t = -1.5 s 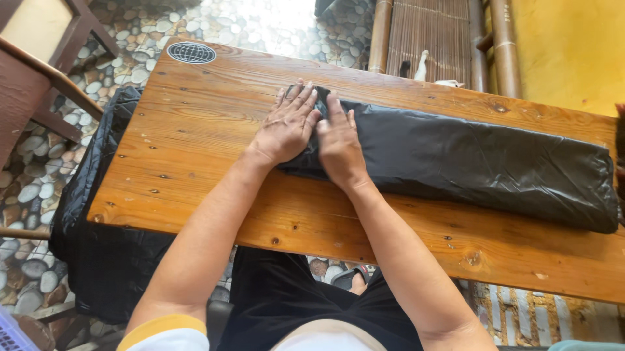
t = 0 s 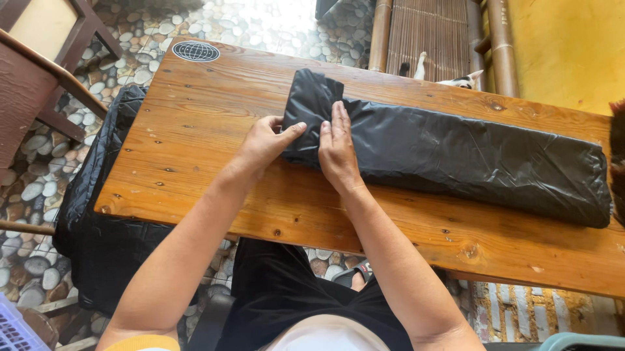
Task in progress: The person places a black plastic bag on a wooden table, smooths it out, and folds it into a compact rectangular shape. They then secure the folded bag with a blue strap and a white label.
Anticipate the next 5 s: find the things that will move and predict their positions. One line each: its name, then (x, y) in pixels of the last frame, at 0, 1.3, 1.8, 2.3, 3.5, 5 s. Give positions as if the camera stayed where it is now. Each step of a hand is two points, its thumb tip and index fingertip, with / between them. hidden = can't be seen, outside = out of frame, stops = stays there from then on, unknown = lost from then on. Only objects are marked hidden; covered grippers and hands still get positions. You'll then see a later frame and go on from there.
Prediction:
folded black plastic bag: (444, 154) (466, 142) (471, 151) (474, 153) (470, 155) (477, 157)
left hand: (308, 126)/(292, 122) (345, 151)/(337, 107) (354, 164)/(377, 127) (371, 163)/(368, 125) (371, 134)/(375, 117) (385, 133)/(380, 113)
right hand: (325, 125)/(335, 104) (348, 122)/(346, 100) (383, 109)/(389, 98) (387, 123)/(391, 95) (376, 135)/(381, 107) (416, 170)/(424, 138)

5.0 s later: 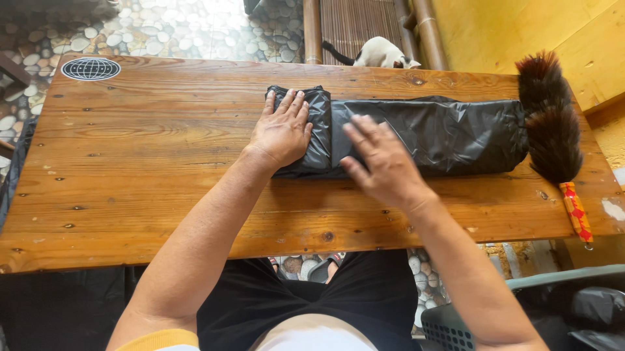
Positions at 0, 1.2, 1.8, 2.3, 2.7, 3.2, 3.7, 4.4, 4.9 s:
folded black plastic bag: (400, 135) (401, 126) (412, 121) (401, 128) (390, 140) (381, 137) (374, 137) (360, 148) (359, 150)
left hand: (313, 125)/(306, 106) (338, 168)/(291, 113) (366, 170)/(368, 119) (350, 154)/(346, 121) (331, 167)/(327, 137) (337, 150)/(333, 126) (341, 149)/(341, 123) (339, 147)/(336, 122) (361, 148)/(354, 125)
right hand: (345, 159)/(346, 125) (343, 134)/(322, 137) (376, 123)/(376, 95) (347, 133)/(350, 116) (335, 151)/(334, 128) (327, 167)/(332, 128) (364, 136)/(360, 111) (397, 115)/(406, 110) (395, 117)/(404, 120)

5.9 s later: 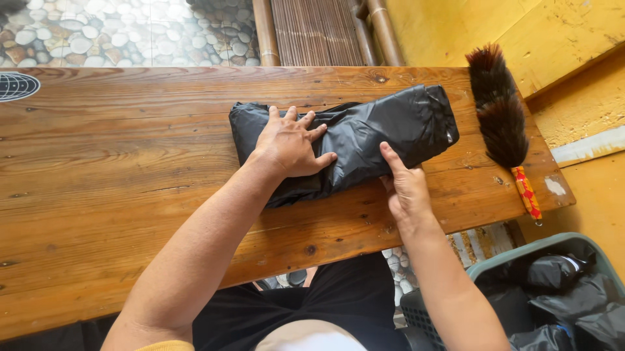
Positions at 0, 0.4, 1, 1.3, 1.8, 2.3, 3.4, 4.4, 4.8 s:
folded black plastic bag: (347, 144) (328, 147) (302, 151) (301, 153) (305, 151) (296, 142) (318, 149) (338, 153) (335, 161)
left hand: (335, 154)/(325, 126) (335, 154)/(325, 127) (315, 138)/(320, 107) (334, 137)/(326, 98) (329, 142)/(324, 118) (315, 136)/(301, 118) (308, 116)/(302, 123) (281, 127)/(232, 116) (224, 148)/(202, 140)
right hand: (378, 145)/(388, 145) (374, 151)/(389, 144) (358, 168)/(332, 148) (357, 169)/(329, 152) (349, 164)/(354, 164) (325, 169)/(359, 138) (344, 172)/(409, 138) (246, 198)/(263, 144) (204, 237)/(206, 173)

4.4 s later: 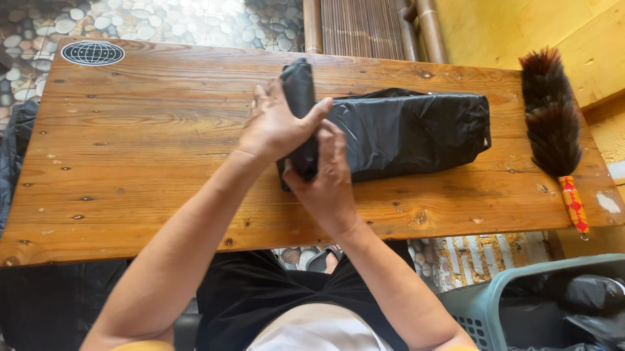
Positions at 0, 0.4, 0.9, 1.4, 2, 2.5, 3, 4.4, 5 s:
folded black plastic bag: (381, 135) (375, 144) (363, 144) (362, 143) (368, 139) (328, 142) (326, 144) (336, 141) (341, 134)
left hand: (329, 105)/(284, 93) (272, 123)/(253, 115) (273, 137)/(284, 110) (274, 134)/(288, 109) (276, 131)/(290, 109) (276, 132)/(290, 109) (295, 140)/(326, 113) (319, 162)/(360, 166) (319, 163)/(360, 166)
right hand: (289, 168)/(311, 118) (247, 199)/(258, 140) (340, 165)/(342, 141) (473, 169)/(469, 175) (434, 149)/(450, 149) (425, 175)/(406, 131) (390, 159)/(386, 154) (417, 161)/(450, 160) (370, 147)/(418, 140)

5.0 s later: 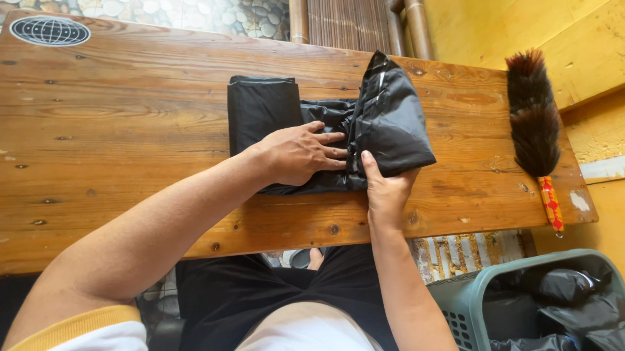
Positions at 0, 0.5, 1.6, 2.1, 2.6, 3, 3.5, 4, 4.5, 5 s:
folded black plastic bag: (330, 134) (299, 133) (295, 133) (294, 133) (273, 122) (266, 122) (268, 128) (304, 109) (314, 116) (325, 130)
left hand: (307, 163)/(349, 166) (316, 168)/(321, 153) (302, 156)/(307, 122) (298, 161)/(303, 121) (264, 116)/(271, 125) (238, 90)/(222, 95) (261, 90)/(244, 96) (283, 90)/(277, 99) (299, 102)/(281, 128) (319, 127)/(280, 133)
right hand: (360, 147)/(408, 141) (359, 175)/(353, 136) (334, 160)/(360, 141) (313, 163)/(364, 133) (284, 174)/(300, 130) (281, 180)/(268, 140) (287, 188)/(269, 143) (286, 152)/(314, 113) (314, 138)/(319, 126) (348, 131)/(347, 108)

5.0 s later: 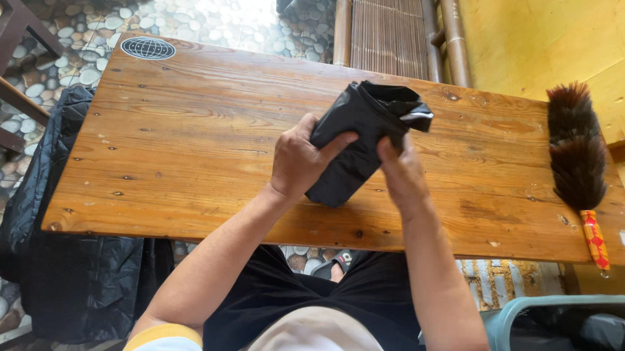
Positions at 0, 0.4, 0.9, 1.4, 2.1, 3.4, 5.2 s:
folded black plastic bag: (359, 141) (360, 147) (355, 151) (351, 158) (360, 163) (344, 150) (253, 150)
left hand: (354, 137)/(319, 140) (356, 146)/(321, 145) (358, 150)/(323, 146) (358, 161)/(325, 150) (372, 174)/(346, 139) (322, 118)/(313, 131) outside
right hand: (380, 143)/(381, 125) (384, 148)/(407, 139) (381, 142)/(393, 143) (387, 144)/(390, 148) (383, 125)/(406, 147) (329, 134)/(341, 116) unknown

